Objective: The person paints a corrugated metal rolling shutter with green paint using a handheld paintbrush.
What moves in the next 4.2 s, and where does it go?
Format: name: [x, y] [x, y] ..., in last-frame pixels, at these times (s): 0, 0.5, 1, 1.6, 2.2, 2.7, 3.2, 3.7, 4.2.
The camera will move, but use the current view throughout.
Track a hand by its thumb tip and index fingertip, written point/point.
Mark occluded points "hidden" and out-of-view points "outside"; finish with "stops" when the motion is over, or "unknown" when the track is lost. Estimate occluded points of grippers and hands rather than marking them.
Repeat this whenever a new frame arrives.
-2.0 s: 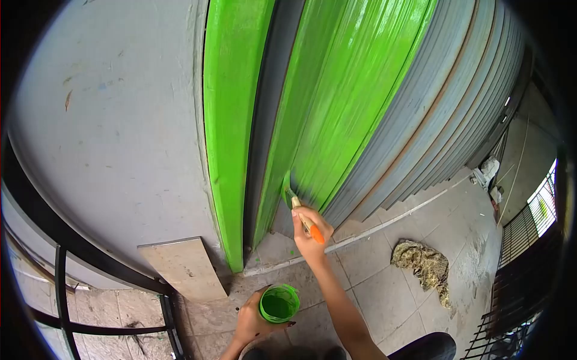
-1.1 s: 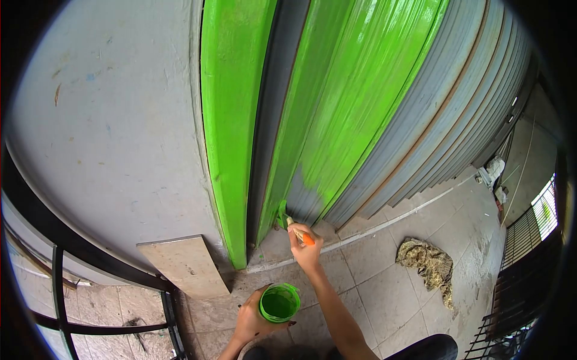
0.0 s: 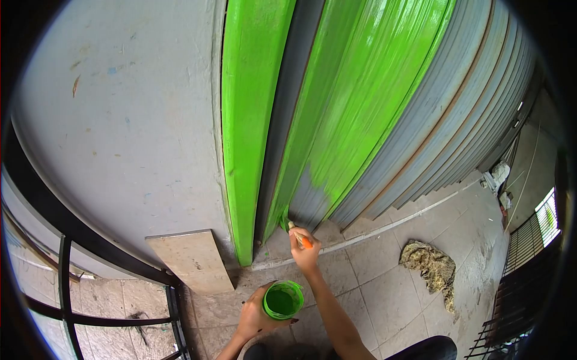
paintbrush with orange-tipped wooden handle: [294, 229] [304, 241] [295, 317] [285, 336] [292, 305] [297, 276] [304, 236] [299, 218] [324, 178]
small green plastic paint cup: [283, 301] [278, 299] [267, 293] [259, 290] [262, 291] [259, 287] [264, 287] [267, 289] [271, 291]
left hand: [293, 321]/[273, 286] [290, 319]/[268, 283] [273, 302]/[256, 274] [264, 302]/[256, 290] [268, 298]/[250, 277] [268, 298]/[246, 271] [275, 300]/[248, 272] [278, 304]/[252, 273] [282, 307]/[256, 276]
right hand: [293, 234]/[294, 231] [301, 244]/[304, 240] [305, 322]/[292, 315] [284, 335]/[270, 327] [283, 312]/[286, 301] [297, 277]/[300, 269] [304, 244]/[302, 239] [295, 226]/[297, 226] [318, 183]/[321, 185]

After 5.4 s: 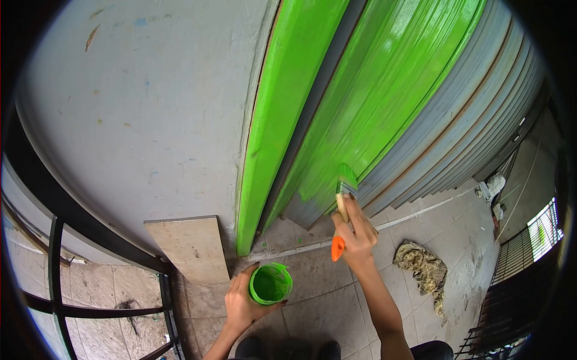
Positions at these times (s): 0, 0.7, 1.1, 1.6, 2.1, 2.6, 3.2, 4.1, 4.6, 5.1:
paintbrush with orange-tipped wooden handle: [343, 209] [352, 167] [297, 221] [305, 209] [304, 209] [292, 222] [279, 235] [297, 221] [287, 229] [294, 229]
left hand: [280, 301]/[257, 267] [282, 304]/[259, 270] [278, 304]/[255, 268] [277, 303]/[254, 269] [275, 305]/[251, 270] [273, 304]/[247, 270] stops
right hand: [333, 215]/[335, 219] [345, 173]/[348, 174] [292, 230]/[294, 234] [301, 216]/[305, 220] [300, 213]/[303, 217] [288, 227]/[290, 230] [279, 241]/[278, 242] [293, 223]/[292, 225] [286, 231]/[284, 232] [289, 237]/[287, 237]

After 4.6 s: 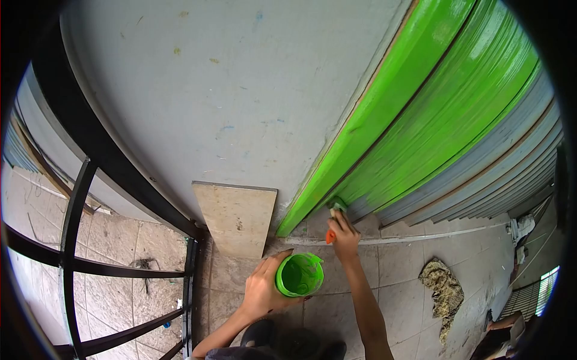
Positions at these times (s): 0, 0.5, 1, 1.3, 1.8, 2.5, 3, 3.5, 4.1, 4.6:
paintbrush with orange-tipped wooden handle: [334, 219] [340, 220] [351, 221] [356, 226] [341, 238] [344, 236] [353, 244] [361, 245] [382, 242] [366, 244]
left hand: [303, 294]/[289, 252] [301, 293]/[288, 252] [306, 295]/[294, 253] [304, 296]/[292, 254] [305, 295]/[293, 254] [306, 298]/[294, 255] [308, 297]/[295, 254] [311, 297]/[297, 256] [313, 301]/[299, 259] unknown
right hand: [333, 221]/[331, 221] [333, 228]/[332, 227] [346, 230]/[344, 230] [353, 234]/[351, 230] [340, 247]/[338, 244] [344, 246]/[341, 240] [354, 252]/[352, 248] [359, 249]/[359, 248] [377, 240]/[381, 242] [361, 246]/[364, 246]

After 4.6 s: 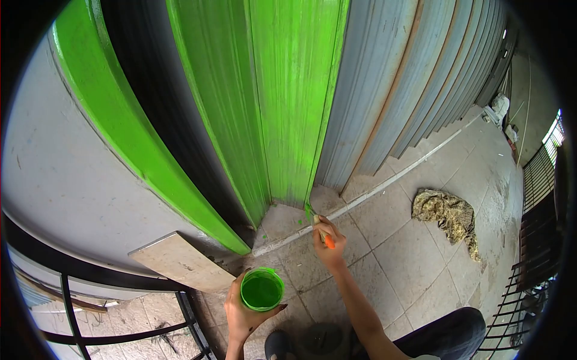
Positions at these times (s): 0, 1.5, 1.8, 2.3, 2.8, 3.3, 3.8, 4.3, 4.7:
paintbrush with orange-tipped wooden handle: [318, 223] [312, 222] [288, 213] [284, 217] [292, 213] [297, 223] stops
right hand: [315, 227]/[316, 227] [311, 231]/[311, 227] [291, 220]/[286, 218] [282, 225]/[284, 228] [292, 216]/[291, 219] [299, 230]/[297, 230] [295, 231]/[291, 232] stops

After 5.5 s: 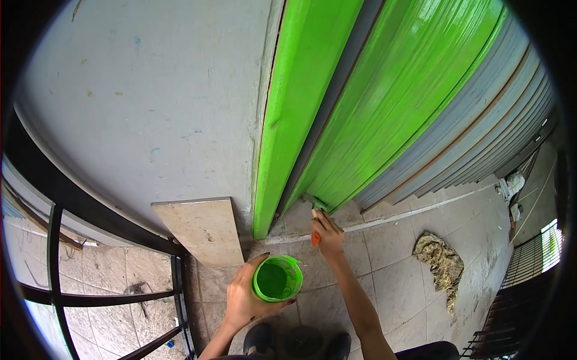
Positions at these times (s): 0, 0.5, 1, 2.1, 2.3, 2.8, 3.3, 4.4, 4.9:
paintbrush with orange-tipped wooden handle: [316, 218] [313, 233] [321, 216] [303, 217] [307, 209] [303, 210] [310, 212] [332, 224] [355, 211]
right hand: [313, 224]/[312, 225] [308, 244]/[307, 242] [320, 223]/[316, 219] [305, 220]/[301, 219] [309, 214]/[304, 212] [304, 217]/[299, 215] [307, 217]/[306, 217] [329, 231]/[329, 231] [346, 214]/[347, 222]

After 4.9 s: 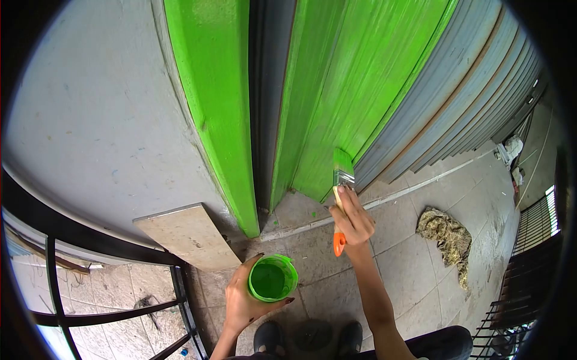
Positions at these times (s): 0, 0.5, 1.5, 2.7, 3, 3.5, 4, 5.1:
paintbrush with orange-tipped wooden handle: [340, 198] [318, 215] [331, 228] [436, 236] [515, 241] [534, 237] [532, 263] [506, 273]
small green plastic paint cup: [272, 280] [272, 281] [274, 282] [316, 266] [390, 257] [468, 249] [446, 249] [446, 248]
right hand: [331, 202]/[333, 211] [317, 222]/[316, 222] [332, 232]/[329, 230] [428, 253]/[430, 237] [511, 246]/[516, 231] [533, 252]/[531, 231] [521, 278]/[535, 260] [500, 291]/[505, 275]

